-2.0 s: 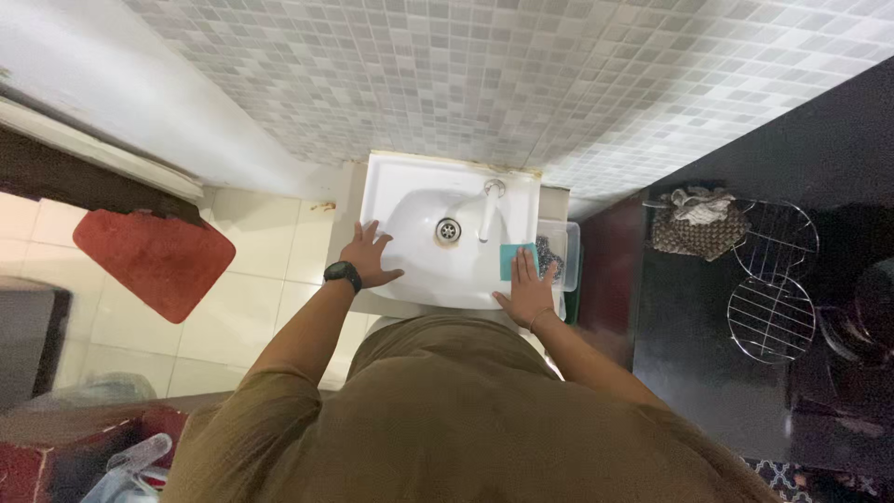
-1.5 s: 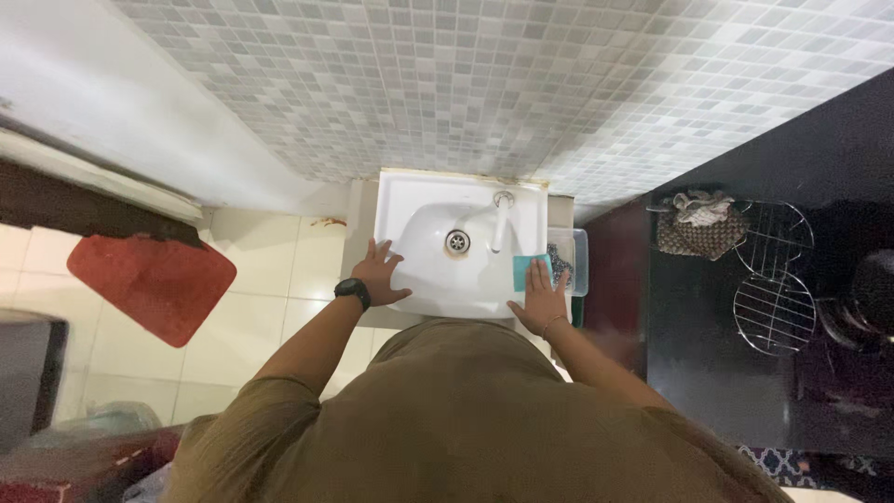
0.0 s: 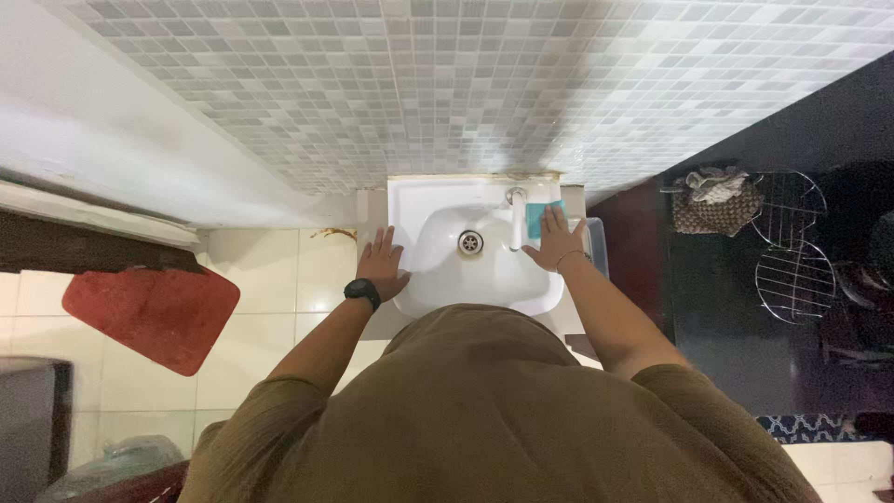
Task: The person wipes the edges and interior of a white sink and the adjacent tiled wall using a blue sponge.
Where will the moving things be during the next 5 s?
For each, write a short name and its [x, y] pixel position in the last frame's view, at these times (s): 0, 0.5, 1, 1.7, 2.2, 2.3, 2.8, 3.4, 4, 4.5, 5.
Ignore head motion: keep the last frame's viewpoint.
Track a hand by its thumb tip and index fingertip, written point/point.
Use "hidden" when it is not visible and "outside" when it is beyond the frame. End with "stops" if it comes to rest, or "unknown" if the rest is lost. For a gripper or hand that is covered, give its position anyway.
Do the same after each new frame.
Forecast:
blue sponge: [545, 219] [546, 231] [551, 273] [543, 214] [544, 222] [547, 235] [551, 268] [544, 213] [543, 208] [550, 258] [545, 246]
right hand: [525, 248]/[544, 215] [526, 262]/[546, 226] [525, 300]/[549, 266] [522, 244]/[542, 210] [522, 252]/[544, 217] [523, 264]/[546, 229] [529, 298]/[549, 263] [523, 244]/[544, 208] [522, 239]/[543, 203] [528, 289]/[546, 252] [522, 279]/[544, 242]

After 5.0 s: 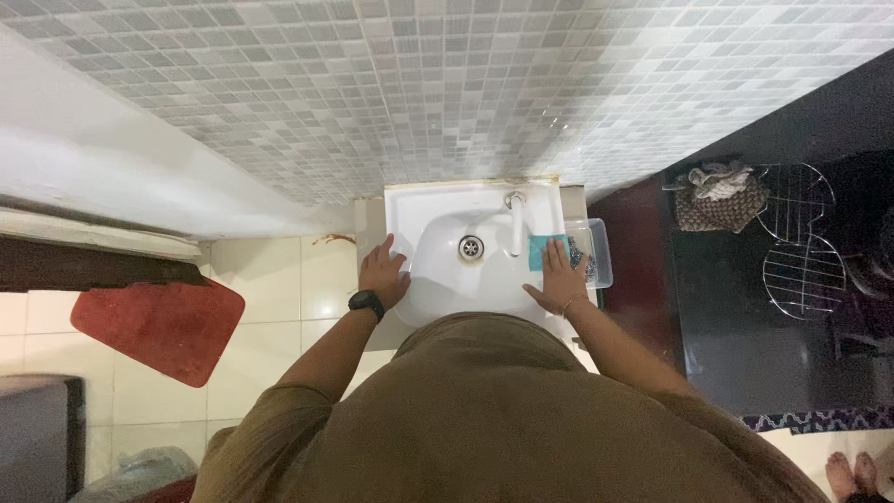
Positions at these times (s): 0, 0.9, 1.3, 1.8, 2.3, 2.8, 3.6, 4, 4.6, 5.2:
blue sponge: [548, 253] [546, 222] [554, 268] [551, 253] [544, 213] [548, 242] [546, 244] [542, 208] [549, 243] [554, 272]
right hand: [526, 287]/[546, 248] [533, 257]/[545, 218] [538, 301]/[549, 263] [547, 279]/[550, 247] [550, 238]/[543, 209] [543, 268]/[547, 239] [542, 268]/[546, 239] [542, 231]/[539, 203] [545, 268]/[547, 240] [546, 295]/[552, 267]

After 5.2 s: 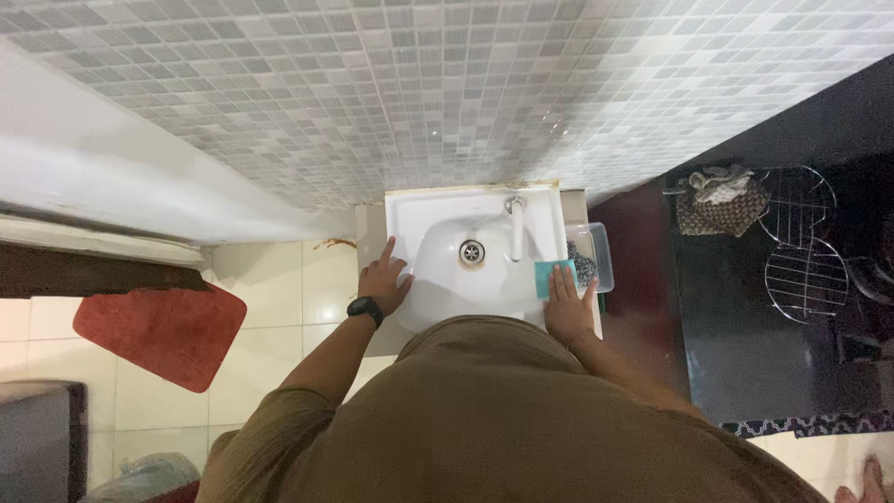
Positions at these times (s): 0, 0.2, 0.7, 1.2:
blue sponge: [555, 278] [551, 253] [544, 224] [555, 280]
right hand: [546, 301]/[552, 274] [543, 276]/[548, 248] [545, 245]/[543, 218] [546, 305]/[552, 274]

